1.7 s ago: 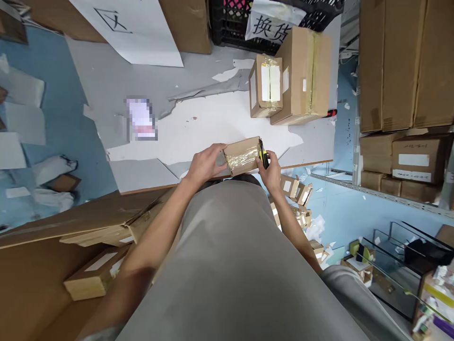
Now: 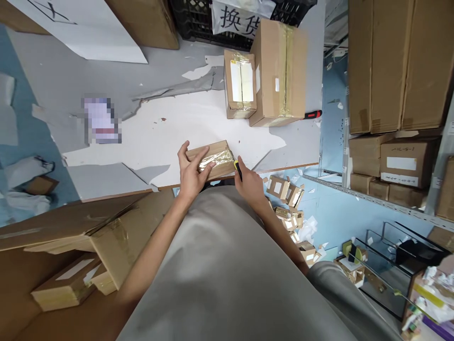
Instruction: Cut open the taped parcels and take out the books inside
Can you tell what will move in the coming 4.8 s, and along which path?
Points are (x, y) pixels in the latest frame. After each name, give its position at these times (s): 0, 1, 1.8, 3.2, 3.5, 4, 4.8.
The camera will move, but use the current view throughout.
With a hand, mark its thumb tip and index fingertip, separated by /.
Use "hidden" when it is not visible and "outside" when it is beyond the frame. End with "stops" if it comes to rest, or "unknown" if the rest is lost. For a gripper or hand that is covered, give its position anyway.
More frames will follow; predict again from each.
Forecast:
small taped cardboard box: (212, 161) (212, 160) (215, 158) (208, 160) (209, 161) (189, 162) (205, 163)
yellow and black utility knife: (238, 169) (234, 166) (237, 173) (239, 173) (237, 175) (245, 164) (237, 147)
left hand: (215, 163)/(208, 148) (214, 161)/(210, 147) (215, 159)/(213, 146) (209, 163)/(206, 148) (210, 162)/(207, 148) (175, 166)/(172, 151) (186, 169)/(181, 156)
right hand: (237, 172)/(239, 156) (235, 171)/(237, 153) (237, 182)/(242, 171) (239, 179)/(241, 166) (236, 178)/(238, 164) (240, 160)/(237, 161) (231, 152)/(233, 147)

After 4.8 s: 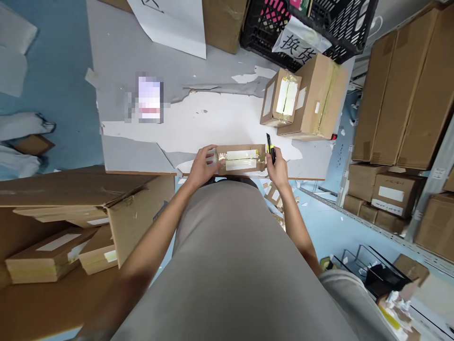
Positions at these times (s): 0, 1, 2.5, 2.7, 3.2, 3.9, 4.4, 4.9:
small taped cardboard box: (240, 159) (239, 158) (242, 159) (241, 159) (233, 159) (235, 157) (244, 153) (246, 152)
yellow and black utility knife: (272, 152) (233, 160) (276, 162) (276, 161) (269, 162) (268, 161) (266, 148) (237, 165)
left hand: (222, 161)/(217, 148) (223, 165)/(223, 153) (229, 162)/(223, 153) (229, 162)/(222, 153) (211, 162)/(204, 152) (210, 157)/(207, 148) (228, 143)/(228, 136) (232, 144)/(233, 139)
right hand: (267, 154)/(266, 150) (236, 163)/(234, 160) (275, 163)/(273, 163) (276, 163)/(272, 162) (260, 159)/(262, 163) (257, 154)/(263, 161) (259, 148)/(266, 144) (236, 170)/(238, 158)

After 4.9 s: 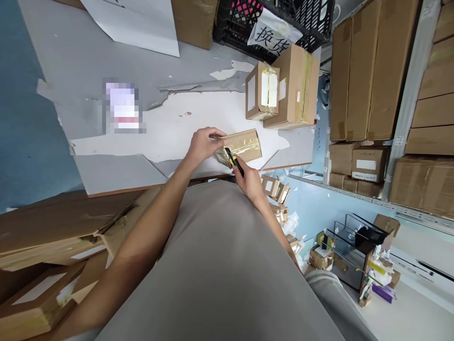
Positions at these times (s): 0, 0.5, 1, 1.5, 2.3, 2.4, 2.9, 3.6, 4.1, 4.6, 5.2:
yellow and black utility knife: (235, 162) (229, 158) (231, 167) (231, 170) (263, 152) (263, 152) (260, 149) (267, 162) (273, 145) (276, 149) (276, 149)
left hand: (226, 142)/(226, 137) (225, 143)/(226, 137) (226, 145)/(226, 140) (226, 142)/(224, 138) (235, 141)/(219, 134) (235, 142)/(219, 134) (234, 143)/(220, 136) (235, 143)/(220, 135) (228, 145)/(215, 147) (225, 149)/(218, 144) (224, 153)/(218, 144)
right hand: (235, 167)/(234, 155) (231, 165)/(231, 153) (235, 170)/(232, 164) (239, 177)/(232, 167) (263, 154)/(258, 151) (263, 154)/(258, 152) (264, 160)/(260, 150) (270, 165)/(268, 162) (264, 147)/(264, 143) (255, 150)/(251, 146) (255, 152)/(248, 148)

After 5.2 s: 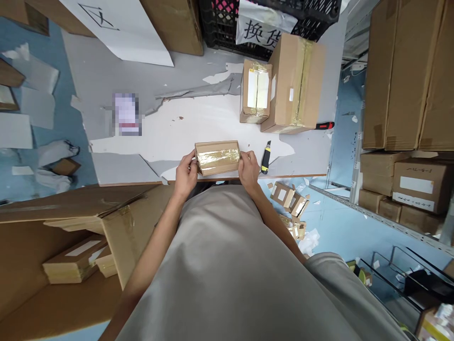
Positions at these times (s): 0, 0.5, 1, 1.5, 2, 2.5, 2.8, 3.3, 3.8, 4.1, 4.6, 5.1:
small taped cardboard box: (218, 157) (218, 157) (239, 153) (222, 155) (217, 155) (213, 150) (215, 150) (214, 149) (214, 150) (203, 147) stops
small pink picture book: hidden hidden hidden hidden (195, 147) (195, 147) (195, 147) (198, 145) (196, 145) (198, 130) (210, 135) (178, 135)
left hand: (198, 159)/(199, 149) (199, 163)/(199, 150) (214, 160)/(207, 146) (211, 167)/(200, 146) (198, 163)/(188, 142) (181, 160)/(183, 151) (186, 153)/(194, 147) (199, 153)/(198, 149) (192, 147)/(191, 148) (174, 137)/(170, 142) (208, 166)/(207, 158) (175, 167)/(177, 165)
right hand: (242, 159)/(236, 154) (238, 157)/(243, 145) (270, 151)/(269, 147) (252, 149)/(248, 150) (244, 153)/(242, 155) (231, 156)/(234, 128) (234, 156)/(235, 129) (231, 155)/(233, 131) (230, 155)/(231, 135) (229, 142)/(232, 135) (228, 123)/(242, 116) (160, 147)/(181, 136)

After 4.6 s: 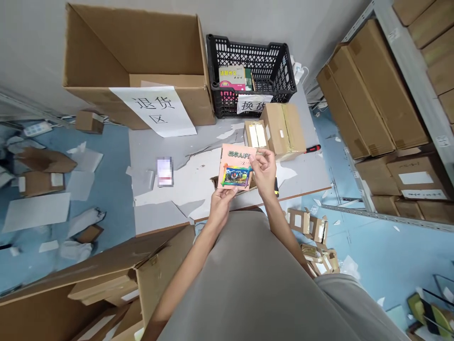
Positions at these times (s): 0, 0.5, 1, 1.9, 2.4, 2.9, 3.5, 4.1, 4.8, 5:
small pink picture book: (238, 167) (221, 170) (230, 173) (258, 175) (261, 178) (256, 180) (255, 175) (267, 172) (236, 176) (248, 173)
left hand: (240, 188)/(235, 185) (217, 193)/(217, 193) (219, 191)/(221, 190) (252, 185)/(240, 175) (255, 187)/(250, 183) (251, 185)/(245, 185) (248, 176)/(245, 178) (274, 189)/(276, 181) (253, 176)/(254, 173) (253, 178)/(245, 168)
right hand: (250, 156)/(255, 151) (213, 178)/(221, 170) (237, 179)/(242, 172) (270, 178)/(263, 175) (274, 182)/(267, 178) (274, 179)/(272, 177) (274, 172)/(268, 179) (262, 179)/(260, 177) (251, 192)/(241, 190) (266, 178)/(259, 174)

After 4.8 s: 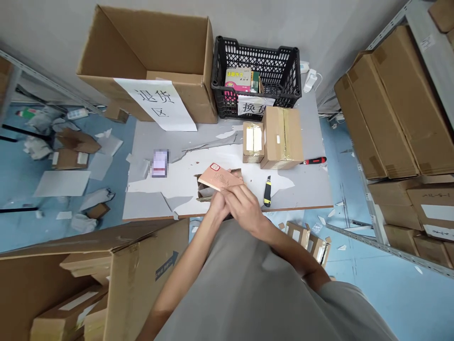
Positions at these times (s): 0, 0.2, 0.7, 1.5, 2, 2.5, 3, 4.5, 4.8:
small taped cardboard box: (214, 188) (214, 188) (214, 188) (214, 188) (214, 188) (221, 184) (219, 184) (332, 319) (347, 327)
small pink picture book: (220, 178) (234, 176) (246, 153) (203, 59) (231, 55) (237, 71) (237, 71) hidden hidden
left hand: (234, 180)/(239, 177) (232, 182)/(229, 171) (235, 155)/(235, 146) (176, 56)/(175, 43) (208, 64)/(204, 52) (202, 188)/(198, 183) (204, 190)/(195, 175) (328, 322)/(336, 306) (337, 321)/(336, 310)
right hand: (225, 197)/(214, 193) (244, 184)/(239, 179) (255, 158)/(256, 149) (212, 65)/(215, 60) (243, 65)/(248, 67) (239, 182)/(240, 180) (235, 186)/(238, 183) outside outside

